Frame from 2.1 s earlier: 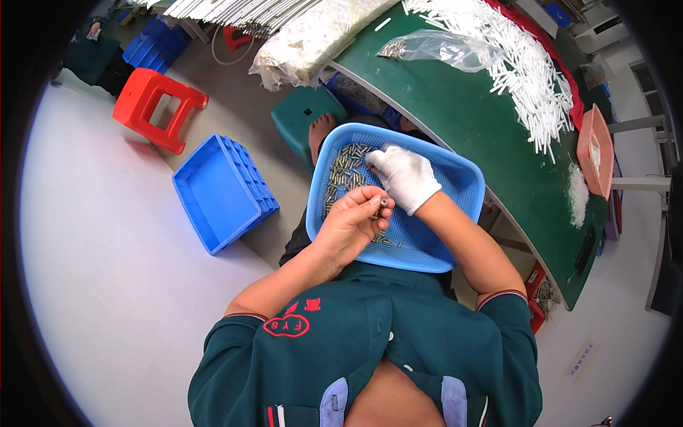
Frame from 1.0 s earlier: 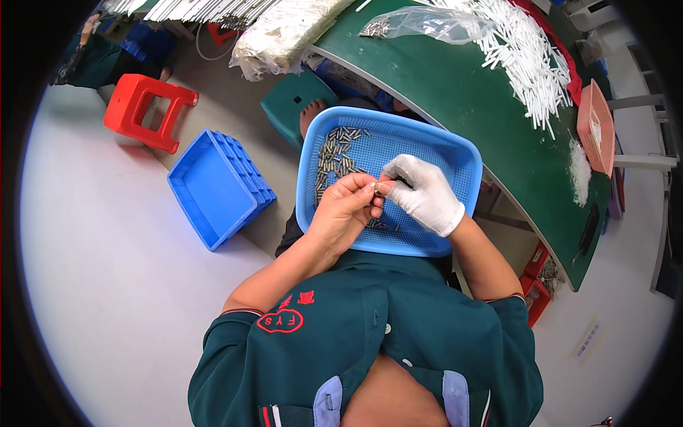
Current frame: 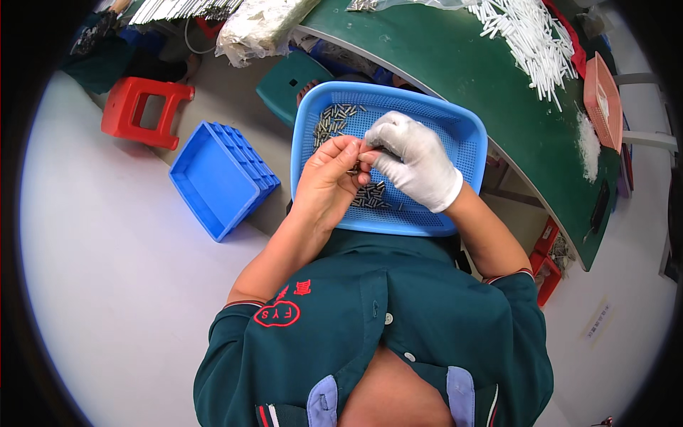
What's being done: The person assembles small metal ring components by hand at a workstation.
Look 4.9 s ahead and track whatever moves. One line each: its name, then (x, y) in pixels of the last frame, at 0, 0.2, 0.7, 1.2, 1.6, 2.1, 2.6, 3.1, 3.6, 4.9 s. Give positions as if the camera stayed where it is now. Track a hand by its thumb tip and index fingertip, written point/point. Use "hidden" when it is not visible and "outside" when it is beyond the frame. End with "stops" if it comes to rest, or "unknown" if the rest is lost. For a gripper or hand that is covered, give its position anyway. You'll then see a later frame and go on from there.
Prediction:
small metal ring: (357, 152) (347, 141) (360, 155) (370, 157) (371, 161) (372, 163) (349, 148) (363, 157) (370, 160) (342, 151)
handful of small metal pins: (353, 169) (343, 158) (355, 170) (362, 176) (364, 179) (365, 177) (344, 163) (357, 173) (362, 177) (337, 166)
left hand: (351, 145)/(361, 143) (338, 135)/(347, 134) (350, 147)/(359, 149) (361, 152)/(367, 155) (362, 154)/(367, 158) (363, 153)/(375, 156) (337, 142)/(346, 139) (354, 150)/(363, 151) (361, 153)/(367, 155) (333, 151)/(339, 144)
right hand: (373, 156)/(374, 144) (383, 151)/(383, 141) (384, 164)/(383, 163) (382, 162)/(385, 153) (380, 167)/(383, 157) (383, 168)/(383, 154) (379, 149)/(375, 140) (380, 154)/(380, 150) (380, 158)/(383, 150) (366, 147)/(361, 140)

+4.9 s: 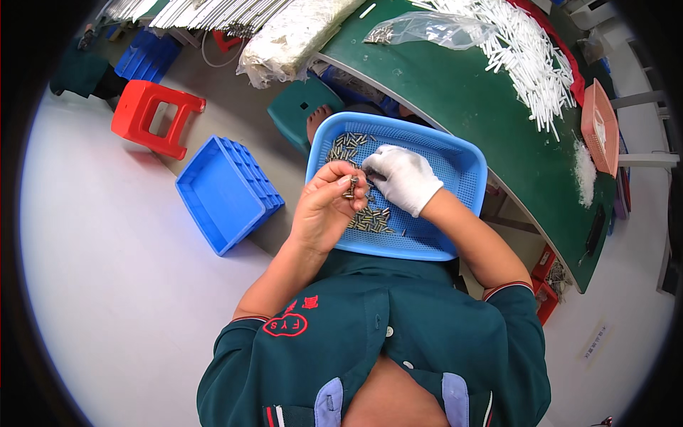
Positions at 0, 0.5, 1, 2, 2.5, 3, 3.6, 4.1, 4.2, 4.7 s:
small metal ring: (354, 179) (367, 186) (365, 180) (366, 181) (379, 188) (380, 190) (380, 189) (372, 185) (370, 186) (359, 176)
handful of small metal pins: (349, 193) (361, 200) (358, 196) (357, 198) (367, 206) (369, 208) (372, 209) (364, 202) (363, 200) (354, 193)
left hand: (346, 179)/(352, 172) (360, 184)/(366, 178) (360, 180)/(362, 177) (358, 180)/(361, 177) (371, 184)/(375, 182) (373, 185)/(379, 184) (373, 185)/(381, 188) (365, 184)/(374, 176) (363, 184)/(369, 177) (351, 178)/(356, 169)
right hand: (374, 175)/(370, 169) (378, 182)/(379, 180) (397, 172)/(396, 164) (397, 188)/(397, 187) (394, 187)/(393, 179) (391, 188)/(393, 181) (386, 197)/(390, 185) (390, 184)/(391, 173) (394, 175)/(394, 166) (382, 185)/(378, 179)

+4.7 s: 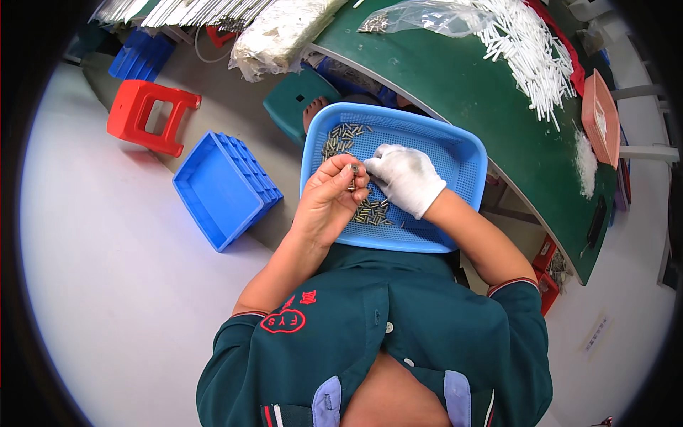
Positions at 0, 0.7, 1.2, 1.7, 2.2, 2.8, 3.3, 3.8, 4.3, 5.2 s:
small metal ring: (355, 169) (376, 183) (379, 184) (380, 186) (382, 184) (365, 169) (373, 179) (375, 178) (376, 173) (360, 165)
handful of small metal pins: (351, 186) (367, 200) (369, 202) (369, 204) (372, 200) (356, 188) (364, 197) (365, 198) (361, 193) (352, 183)
left hand: (347, 170)/(353, 161) (366, 179)/(373, 176) (371, 179)/(375, 178) (368, 179)/(375, 182) (373, 176)/(384, 181) (356, 167)/(363, 163) (367, 174)/(373, 173) (367, 174)/(373, 173) (365, 168)/(371, 175) (352, 163)/(358, 156)
right hand: (379, 177)/(375, 171) (394, 179)/(394, 167) (393, 183)/(396, 176) (393, 188)/(397, 175) (390, 191)/(392, 177) (391, 173)/(389, 166) (394, 165)/(393, 160) (386, 181)/(389, 173) (383, 181)/(386, 168) (377, 190)/(374, 187)

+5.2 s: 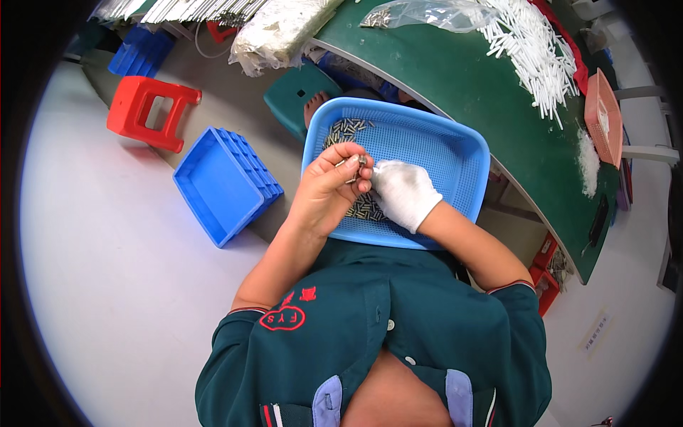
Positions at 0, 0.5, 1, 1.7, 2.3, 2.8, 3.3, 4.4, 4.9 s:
small metal ring: (362, 160) (380, 176) (383, 178) (376, 173) (370, 160) (354, 150) (367, 170) (371, 163) (352, 150)
handful of small metal pins: (353, 178) (367, 194) (371, 196) (366, 189) (362, 183) (345, 171) (357, 188) (361, 186) (342, 170)
left hand: (353, 159)/(360, 152) (371, 173)/(377, 169) (373, 174)/(379, 172) (370, 171)/(375, 171) (361, 154)/(375, 157) (343, 148)/(355, 139) (360, 167)/(364, 165) (362, 158)/(369, 163) (342, 146)/(351, 142)
right hand: (378, 186)/(376, 182) (392, 173)/(395, 162) (393, 178)/(396, 167) (389, 181)/(391, 169) (380, 172)/(386, 156) (381, 175)/(375, 166) (382, 172)/(383, 167) (375, 171)/(384, 156) (377, 159)/(376, 149)

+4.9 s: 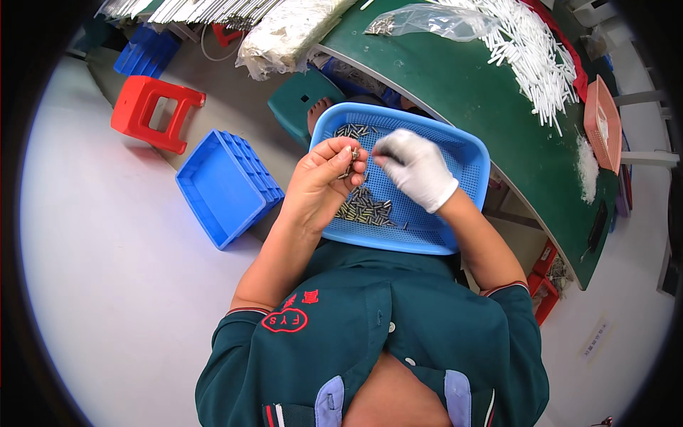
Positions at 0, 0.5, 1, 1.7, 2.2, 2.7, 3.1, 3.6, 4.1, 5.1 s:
small metal ring: (355, 154) (365, 167) (380, 173) (380, 176) (355, 152) (355, 157) (362, 167) (383, 176) (376, 171) (362, 160)
handful of small metal pins: (346, 173) (358, 183) (368, 192) (369, 195) (345, 172) (346, 176) (354, 184) (369, 192) (372, 193) (352, 177)
left hand: (346, 149)/(355, 145) (356, 162)/(363, 159) (371, 172)/(377, 170) (372, 171)/(379, 176) (345, 151)/(356, 146) (345, 157)/(353, 150) (356, 165)/(362, 161) (373, 172)/(378, 171) (376, 167)/(383, 169) (352, 156)/(361, 150)
right hand: (379, 163)/(379, 154) (374, 178)/(375, 178) (390, 169)/(390, 166) (387, 185)/(390, 170) (380, 156)/(380, 144) (372, 172)/(370, 168) (369, 166)/(372, 163) (390, 167)/(397, 162) (382, 175)/(391, 163) (371, 188)/(373, 188)

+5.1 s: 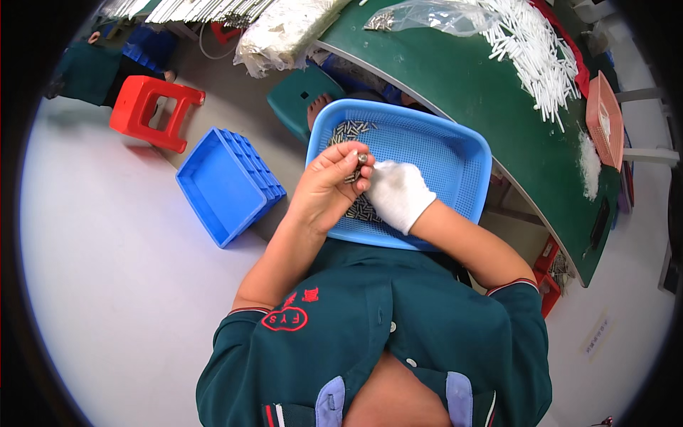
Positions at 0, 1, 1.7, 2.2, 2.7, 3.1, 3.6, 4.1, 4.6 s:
small metal ring: (362, 158) (377, 170) (379, 168) (372, 166) (381, 179) (387, 181) (385, 169) (366, 163) (366, 166)
handful of small metal pins: (352, 175) (365, 188) (369, 183) (362, 182) (370, 193) (373, 196) (373, 188) (357, 179) (356, 182)
left hand: (352, 154)/(362, 148) (369, 165)/(374, 165) (372, 161)/(382, 159) (364, 160)/(368, 159) (375, 171)/(379, 172) (380, 174)/(384, 176) (377, 164)/(387, 167) (358, 159)/(362, 156) (362, 165)/(368, 161)
right hand: (372, 186)/(374, 186) (392, 176)/(392, 169) (390, 174)/(394, 163) (399, 201)/(397, 197) (403, 179)/(406, 173) (397, 184)/(403, 177) (392, 177)/(400, 167) (389, 198)/(389, 196) (394, 179)/(394, 174)

